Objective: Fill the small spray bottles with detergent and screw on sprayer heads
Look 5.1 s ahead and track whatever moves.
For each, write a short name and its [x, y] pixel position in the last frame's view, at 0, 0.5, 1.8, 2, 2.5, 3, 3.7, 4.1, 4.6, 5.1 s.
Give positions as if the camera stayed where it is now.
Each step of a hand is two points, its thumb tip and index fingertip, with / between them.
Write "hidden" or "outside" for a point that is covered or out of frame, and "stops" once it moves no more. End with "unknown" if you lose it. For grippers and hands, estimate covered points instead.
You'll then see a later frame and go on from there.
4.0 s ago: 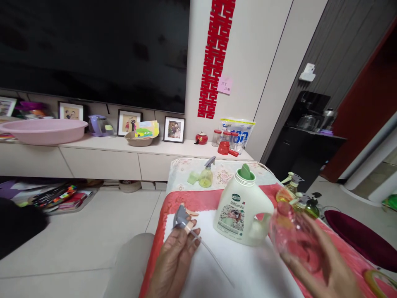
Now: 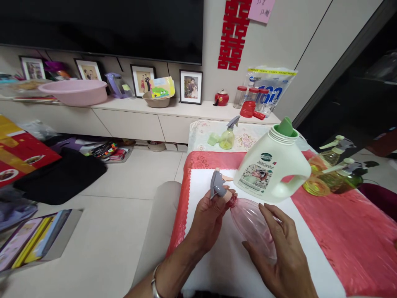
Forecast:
pink transparent spray bottle: [252, 226] [255, 231] [245, 237] [243, 237] [243, 229] [242, 227] [242, 227] [241, 224] [239, 225] [235, 225]
grey sprayer head with peach trigger: [219, 185] [221, 187] [214, 185] [213, 186] [209, 185] [207, 187] [207, 184] [205, 186] [206, 183] [201, 183]
left hand: [228, 195]/[227, 186] [229, 198]/[229, 191] [222, 191]/[233, 197] [222, 191]/[230, 197] [220, 190]/[228, 197] [218, 190]/[227, 197] [217, 188]/[227, 196] [215, 188]/[224, 195] [215, 186]/[223, 193] [212, 185]/[218, 192]
right hand: [253, 238]/[262, 208] [255, 242]/[266, 213] [266, 248]/[279, 218] [251, 255]/[261, 225] [271, 237]/[257, 212] [240, 242]/[263, 213] [259, 232]/[246, 222] [243, 242]/[256, 214] [241, 245]/[251, 220] [242, 243]/[253, 217]

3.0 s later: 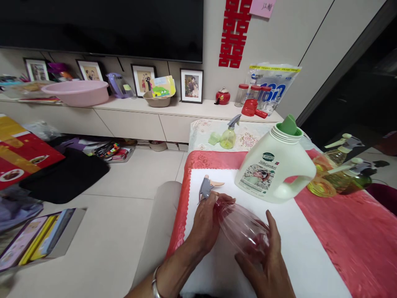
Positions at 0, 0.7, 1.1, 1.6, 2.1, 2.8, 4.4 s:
left hand: [219, 191]/[228, 198] [217, 190]/[228, 197] [215, 189]/[225, 196] [216, 187]/[224, 195] [212, 186]/[218, 193] [217, 188]/[228, 198] [220, 191]/[234, 203]
right hand: [241, 246]/[265, 215] [260, 236]/[247, 224] [244, 245]/[257, 216] [242, 250]/[253, 222] [243, 247]/[254, 220] [263, 234]/[241, 227] [249, 242]/[256, 217]

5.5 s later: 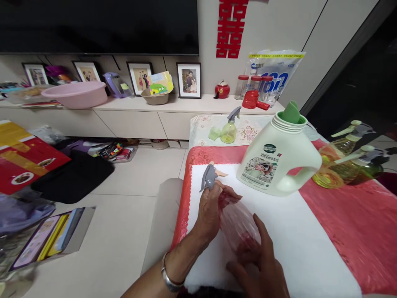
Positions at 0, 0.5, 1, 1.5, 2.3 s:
left hand: [220, 183]/[226, 192] [216, 182]/[224, 192] [218, 181]/[226, 192] [220, 183]/[235, 196] [214, 178]/[227, 189]
right hand: [232, 256]/[257, 218] [237, 250]/[253, 222] [260, 229]/[261, 209] [257, 217]/[228, 226] [232, 239]/[249, 206]

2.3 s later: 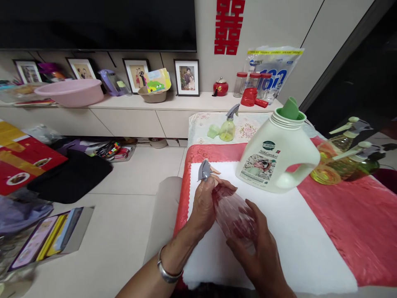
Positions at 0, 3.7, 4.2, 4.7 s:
pink transparent spray bottle: [236, 217] [238, 142] stops
grey sprayer head with peach trigger: [206, 171] [247, 119] stops
yellow transparent spray bottle: [328, 172] [270, 245] [305, 230] [342, 213]
grey sprayer head with pale green trigger: [365, 149] [301, 214] [271, 198] [204, 155]
left hand: [213, 175]/[227, 185] [305, 252]/[284, 225] [284, 220]/[272, 201] [212, 157]/[211, 155]
right hand: [231, 234]/[248, 202] [268, 217]/[250, 209] unknown

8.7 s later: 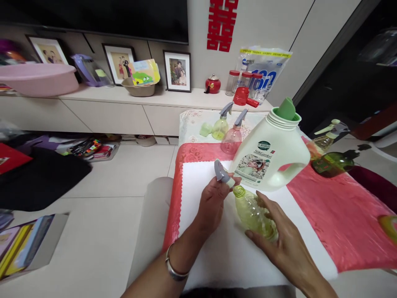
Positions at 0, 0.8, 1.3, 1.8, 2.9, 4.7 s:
yellow transparent spray bottle: [254, 214] [243, 212] [250, 214] [253, 221] [250, 222] [248, 219]
grey sprayer head with pale green trigger: [223, 175] [248, 188] [264, 198] [273, 203] [268, 205] [256, 196]
left hand: [229, 183]/[232, 176] [252, 207]/[255, 193] [258, 211]/[260, 194] [247, 203]/[253, 190] [241, 195]/[242, 180] [248, 207]/[245, 189]
right hand: [251, 225]/[259, 193] [254, 221]/[255, 191] [260, 213]/[252, 194] [256, 215]/[251, 199] [251, 212]/[249, 192] [255, 212]/[245, 192]

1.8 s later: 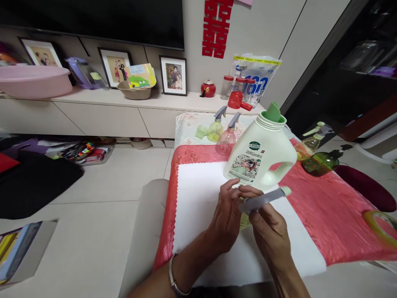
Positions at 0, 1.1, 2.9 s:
grey sprayer head with pale green trigger: [263, 199] [258, 202] [248, 193]
left hand: [239, 200]/[245, 188] [233, 193]/[235, 179] [240, 204]/[238, 187]
right hand: [248, 211]/[243, 196] [243, 208]/[241, 190] [246, 208]/[238, 189]

